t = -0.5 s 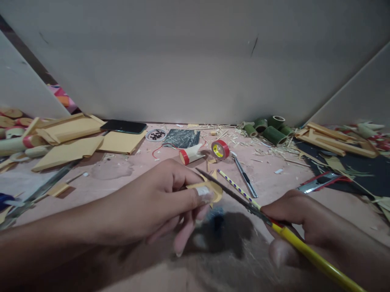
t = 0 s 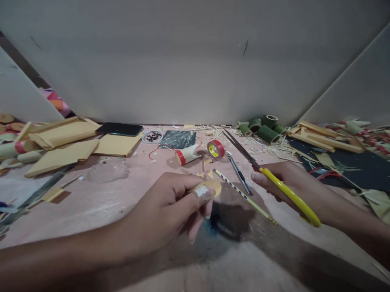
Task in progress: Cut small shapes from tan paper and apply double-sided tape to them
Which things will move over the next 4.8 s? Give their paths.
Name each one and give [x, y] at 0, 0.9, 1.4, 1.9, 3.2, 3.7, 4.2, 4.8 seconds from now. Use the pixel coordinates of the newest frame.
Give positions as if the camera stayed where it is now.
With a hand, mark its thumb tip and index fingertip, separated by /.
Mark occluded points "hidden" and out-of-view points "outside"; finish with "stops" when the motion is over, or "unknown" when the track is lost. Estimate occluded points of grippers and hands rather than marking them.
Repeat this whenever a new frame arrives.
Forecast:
scissors with red and yellow handles: [261, 170] [242, 229] [242, 227] [245, 230] [257, 167] stops
tan paper petal shape: [212, 188] [208, 196] [206, 192] [206, 193] [209, 196] [206, 195] [207, 195] [215, 208]
tan paper petal shape: hidden hidden hidden hidden hidden [217, 207] [220, 231] [221, 226]
left hand: [217, 188]/[207, 217] [213, 200]/[214, 230] [210, 195]/[211, 225] [207, 197]/[207, 232] [214, 196]/[214, 217] [217, 200]/[214, 205] [216, 200]/[212, 196] [214, 205]/[217, 207]
right hand: [243, 176]/[271, 193] [221, 253]/[213, 241] [224, 260]/[235, 256] [231, 251]/[251, 257] unknown

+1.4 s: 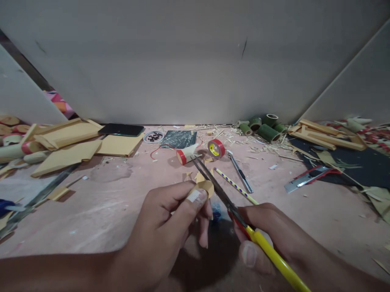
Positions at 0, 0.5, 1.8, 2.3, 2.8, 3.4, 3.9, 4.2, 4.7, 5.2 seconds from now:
scissors with red and yellow handles: [241, 222] [244, 225] [256, 165] stops
tan paper petal shape: [206, 189] [206, 190] [210, 194] [206, 192] [208, 193] [215, 205] [212, 200] [214, 200] [220, 215] [221, 213]
tan paper petal shape: hidden hidden hidden [217, 204] [221, 227] [221, 222] [226, 214] [229, 209] [232, 206] [232, 207]
left hand: [209, 192]/[211, 220] [207, 193]/[207, 226] [214, 194]/[215, 214] [217, 197]/[215, 202] [216, 197]/[213, 193] [214, 202]/[217, 204] [214, 213]/[213, 201] [217, 203]/[213, 203] [213, 209]/[223, 222] [219, 210]/[224, 216]
right hand: [224, 253]/[235, 250] [230, 245]/[251, 252] unknown

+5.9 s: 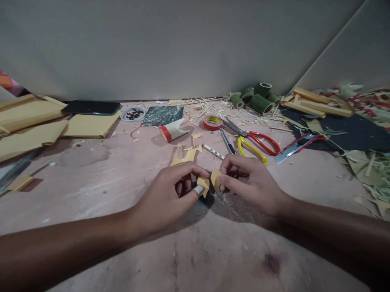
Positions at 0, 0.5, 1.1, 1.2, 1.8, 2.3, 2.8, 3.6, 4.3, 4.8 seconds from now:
tan paper petal shape: [204, 187] [205, 187] [200, 189] [200, 189] [202, 185] [202, 177] [201, 178] [204, 181] stops
tan paper petal shape: [216, 179] [213, 183] [207, 190] [206, 189] [207, 183] [215, 180] [214, 177] [218, 173] [217, 171] [215, 180]
left hand: [196, 188]/[209, 179] [208, 187]/[211, 185] [202, 189]/[202, 191] [203, 189]/[204, 191] [208, 183]/[208, 188] [203, 179]/[201, 184] [200, 181]/[200, 192] [200, 183]/[203, 192] [202, 182]/[203, 193] [205, 181]/[204, 193]
right hand: [217, 176]/[224, 181] [217, 180]/[219, 192] [212, 198]/[213, 201] [210, 198]/[209, 200] [212, 191]/[212, 186] [214, 179]/[221, 190] [216, 176]/[221, 188] [215, 176]/[218, 182] [213, 173]/[218, 178] [207, 180]/[217, 187]

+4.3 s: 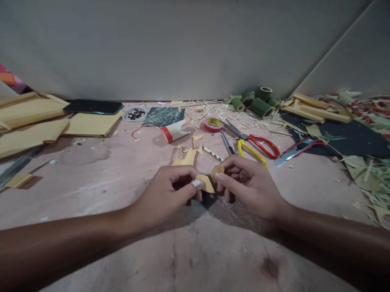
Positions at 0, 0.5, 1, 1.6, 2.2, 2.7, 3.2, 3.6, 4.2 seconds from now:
tan paper petal shape: [205, 182] [204, 183] [204, 185] [204, 184] [205, 182] [202, 180] [202, 179] [204, 183] [199, 198]
tan paper petal shape: [218, 173] [215, 181] [215, 183] [215, 184] [216, 181] [217, 177] [217, 179] [215, 180] [215, 188]
left hand: [202, 183]/[203, 195] [205, 182]/[204, 194] [206, 183]/[204, 196] [207, 182]/[205, 195] [204, 181]/[209, 186] [201, 183]/[204, 178] [202, 183]/[209, 173] [203, 180]/[205, 179] [197, 193]/[204, 197]
right hand: [213, 175]/[218, 180] [208, 182]/[217, 189] [208, 180]/[217, 191] [209, 181]/[218, 189] [212, 176]/[220, 189] [214, 176]/[220, 181] [214, 176]/[219, 183] [213, 176]/[210, 177] [215, 185]/[210, 174]

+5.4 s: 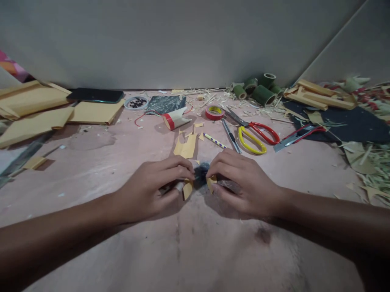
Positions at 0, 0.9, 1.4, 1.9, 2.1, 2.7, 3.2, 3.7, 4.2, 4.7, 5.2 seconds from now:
tan paper petal shape: [188, 190] [195, 187] [196, 186] [182, 183] [184, 182] [188, 184] [197, 189] [194, 181] [195, 185] [194, 194] [199, 204]
tan paper petal shape: [211, 183] [211, 183] [211, 185] [211, 185] [211, 185] [211, 184] [206, 182] [204, 183] [205, 179] [211, 193] [223, 200]
left hand: [177, 183]/[197, 183] [183, 190]/[199, 191] [189, 192]/[198, 192] [177, 176]/[181, 172] [173, 174]/[179, 171] [179, 181]/[189, 180] [183, 188]/[198, 183] [180, 204]/[192, 197] [179, 203]/[194, 195] [189, 197]/[201, 191] [190, 214]/[202, 220]
right hand: [216, 183]/[210, 184] [214, 181]/[209, 182] [214, 186]/[204, 182] [213, 187]/[206, 185] [212, 185]/[207, 183] [217, 187]/[212, 179] [206, 186]/[204, 175] [215, 195]/[204, 188] [217, 201]/[203, 192] [216, 192]/[204, 190] [222, 203]/[217, 199]

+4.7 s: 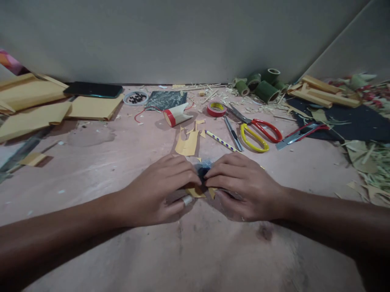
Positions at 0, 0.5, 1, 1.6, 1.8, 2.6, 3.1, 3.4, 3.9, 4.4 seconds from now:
tan paper petal shape: [195, 192] [201, 202] hidden hidden hidden [165, 164] stops
tan paper petal shape: [213, 191] [225, 198] [218, 202] [222, 195] [225, 191] [222, 187] [223, 186] stops
yellow striped pencil: [227, 145] [227, 145] [227, 145] [227, 145] [227, 145] [238, 157] [263, 189] [269, 170] [290, 173] [286, 155]
left hand: [190, 194]/[202, 189] [191, 212]/[203, 218] [188, 210]/[203, 220] [185, 204]/[196, 210] [178, 176]/[184, 179] [208, 214]/[220, 204] [202, 224]/[223, 201] [205, 229]/[221, 200] [217, 243]/[222, 206] [210, 236]/[219, 210]
right hand: [217, 190]/[206, 188] [224, 201]/[219, 197] [235, 217]/[221, 211] [226, 194]/[223, 193] [227, 187]/[228, 191] [249, 170]/[234, 166] [246, 169]/[250, 168] [264, 170]/[252, 166] [248, 156]/[222, 168] [243, 166]/[235, 175]

